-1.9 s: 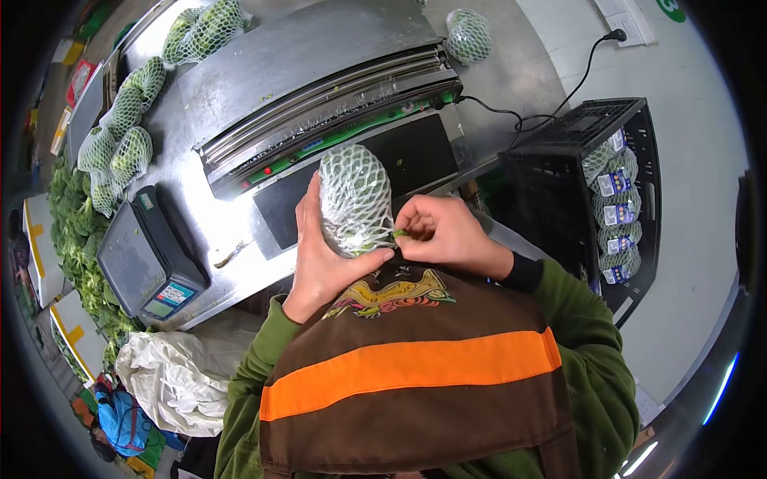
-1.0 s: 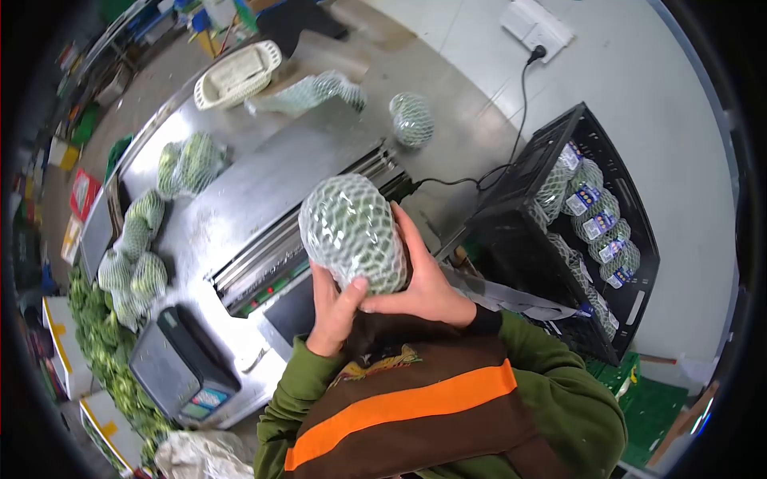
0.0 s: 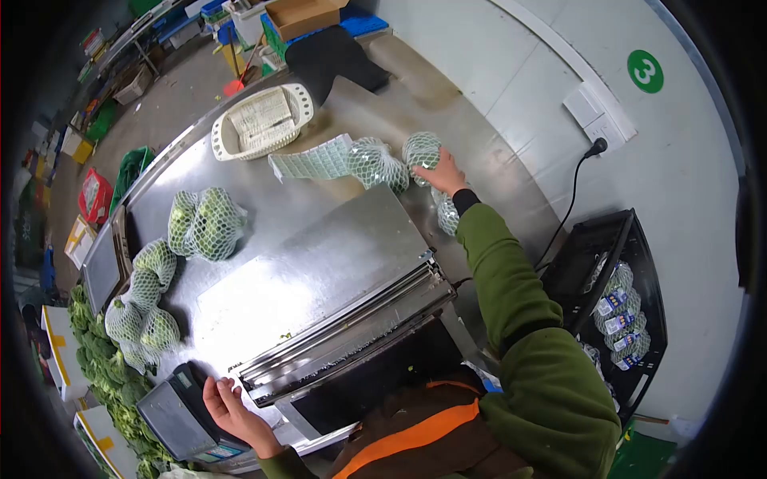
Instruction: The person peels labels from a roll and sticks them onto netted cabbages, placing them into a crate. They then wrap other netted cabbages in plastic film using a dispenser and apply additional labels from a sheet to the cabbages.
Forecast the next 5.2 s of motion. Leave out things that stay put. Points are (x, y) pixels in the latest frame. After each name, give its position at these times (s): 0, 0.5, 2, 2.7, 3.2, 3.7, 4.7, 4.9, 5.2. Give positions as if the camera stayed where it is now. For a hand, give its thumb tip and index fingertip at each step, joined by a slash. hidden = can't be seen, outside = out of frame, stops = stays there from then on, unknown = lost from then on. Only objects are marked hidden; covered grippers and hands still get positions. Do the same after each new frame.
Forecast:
netted green vegetable pack: (217, 223) (217, 223) (217, 223) (217, 223) (289, 287) (379, 415) (409, 410) (417, 426) (430, 447)
clear plastic film sheet: hidden hidden (317, 359) (241, 412) (276, 320) (366, 409) (381, 381) (385, 398) (422, 431)
left hand: (218, 385)/(212, 376) (195, 344)/(191, 338) (245, 389)/(241, 385) (169, 414)/(170, 408) (257, 333)/(241, 293) (368, 439)/(374, 425) (386, 418)/(389, 416) (400, 427)/(401, 417) (420, 446)/(421, 431)
right hand: (417, 169)/(446, 148) (400, 146)/(419, 125) (390, 296)/(389, 287) (323, 343)/(327, 332) (280, 288)/(239, 276) (405, 444)/(396, 427) (420, 401)/(418, 398) (419, 433)/(409, 431) (435, 462)/(422, 455)

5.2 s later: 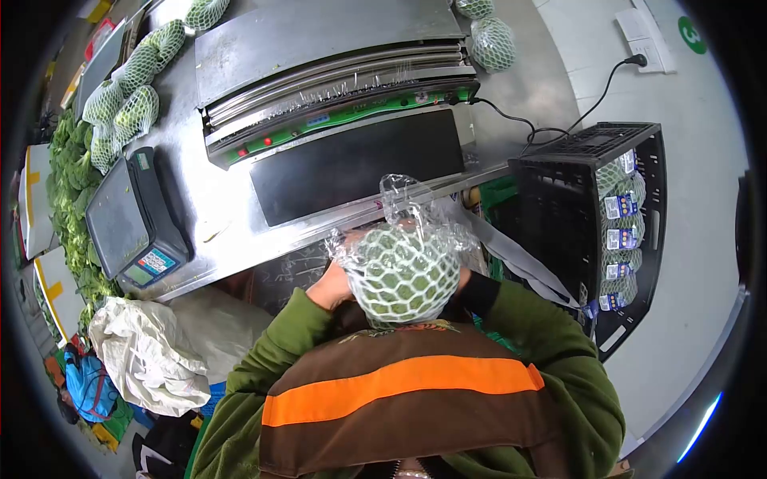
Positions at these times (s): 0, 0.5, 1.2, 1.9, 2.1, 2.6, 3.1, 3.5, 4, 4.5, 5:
netted green vegetable pack: (401, 273) (426, 271) (429, 230) (550, 64) (521, 82) stops
clear plastic film sheet: (401, 234) (434, 245) (438, 216) hidden hidden hidden hidden hidden hidden hidden hidden
white backing strip of blue labels: (527, 266) (527, 266) (527, 266) (527, 266) (527, 266) (527, 266) (527, 266) (527, 266) (569, 294) (581, 332) (609, 334)
blue and white label: hidden hidden hidden hidden hidden hidden hidden hidden (585, 309) (583, 325) (604, 324)
left hand: (393, 258)/(400, 236) (408, 248)/(420, 237) (412, 266)/(397, 190) (407, 144)/(416, 126) (386, 114)/(389, 101) (426, 128)/(428, 121) (434, 131)/(436, 124) (454, 143)/(455, 133) (554, 283)/(562, 271) (577, 329)/(575, 330) (585, 335)/(591, 328)
right hand: (408, 287)/(390, 277) (400, 197)/(418, 204) (462, 195)/(434, 192) (548, 63)/(564, 82) (532, 82)/(528, 96) (530, 79)/(547, 102) (525, 76)/(544, 106) (503, 83)/(533, 71) (588, 334)/(581, 329) (606, 325)/(598, 316) (619, 331)/(618, 325)

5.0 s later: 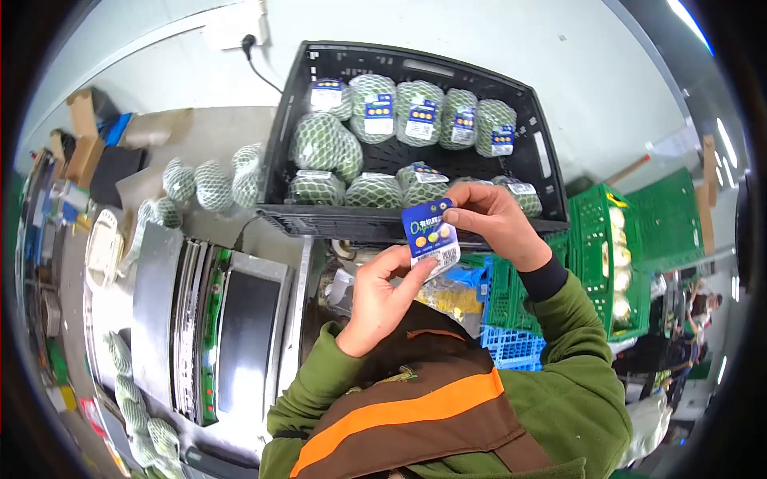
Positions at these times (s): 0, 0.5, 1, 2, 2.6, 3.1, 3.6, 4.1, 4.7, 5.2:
white backing strip of blue labels: (431, 245) (392, 231) (381, 265) (252, 279) (248, 270) (219, 263) (208, 249) (222, 247) (176, 274) (183, 253)
blue and white label: (430, 236) (394, 94) (345, 139) hidden hidden hidden hidden hidden hidden hidden
blue and white label: hidden (409, 212) (345, 233) (207, 281) (217, 158) (250, 162) (238, 165) stops
blue and white label: hidden hidden hidden hidden hidden hidden (170, 237) (180, 160) (206, 180) (206, 180)
left hand: (430, 268)/(430, 253) (389, 234)/(384, 221) (399, 265)/(399, 250) (203, 276)/(198, 260) (202, 251)/(195, 247) (171, 244)/(163, 240) (157, 241)/(157, 233) (167, 251)/(159, 252) (114, 283)/(104, 280) (133, 251)/(131, 245)
right hand: (450, 217)/(446, 212) (395, 75)/(386, 77) (339, 133)/(337, 124) (203, 265)/(196, 253) (211, 150)/(219, 147) (248, 156)/(246, 143) (153, 214)/(155, 215) (171, 153)/(174, 155) (192, 179)/(187, 167) (128, 235)/(127, 234)

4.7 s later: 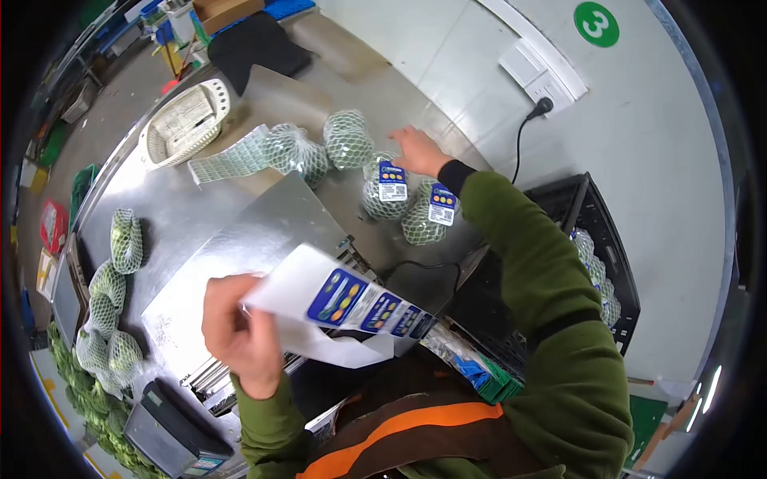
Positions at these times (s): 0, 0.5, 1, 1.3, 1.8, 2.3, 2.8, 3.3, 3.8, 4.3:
white backing strip of blue labels: (330, 297) (345, 285) (358, 284) (350, 280) (305, 292) (284, 293) (295, 310) (303, 347) (327, 374) (484, 419)
blue and white label: (343, 299) (342, 269) (348, 125) (350, 129) (345, 135) stops
blue and white label: (385, 313) (372, 302) (376, 290) (369, 282) (316, 292) (284, 279) (256, 131) (276, 142) stops
left hand: (254, 296)/(235, 283) (314, 263)/(309, 247) (322, 283)/(316, 275) (315, 287)/(308, 277) (272, 279)/(259, 271) (259, 279)/(257, 271) (294, 318)/(281, 304) (301, 349)/(292, 345) (318, 373)/(316, 361) (481, 407)/(490, 396)
right hand: (383, 170)/(381, 146) (344, 259)/(329, 242) (339, 111)/(340, 108) (345, 128)/(346, 111) (301, 141)/(295, 124) (274, 271)/(257, 258) (243, 119)/(248, 113) (274, 146)/(266, 120) (300, 157)/(303, 149) (496, 431)/(503, 409)

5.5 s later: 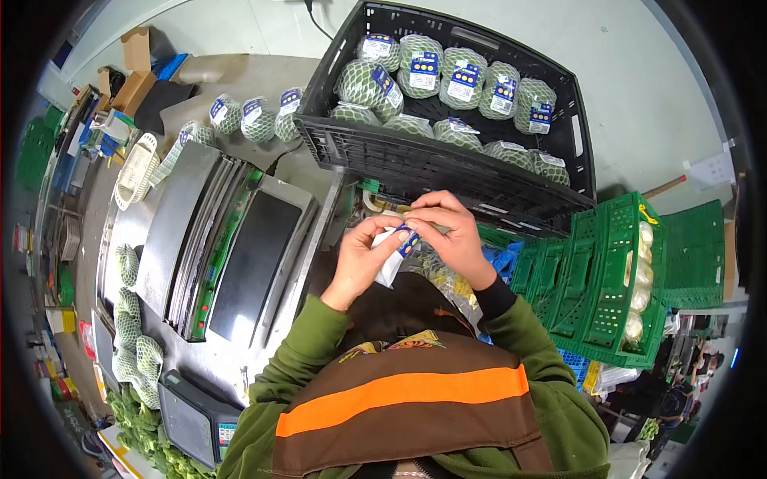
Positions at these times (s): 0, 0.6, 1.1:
white backing strip of blue labels: (395, 249) (340, 212) (381, 153)
left hand: (403, 236)/(403, 225) (340, 204)/(343, 206) (386, 140)/(389, 148)
right hand: (413, 222)/(409, 212) (347, 199)/(344, 191) (404, 134)/(417, 97)

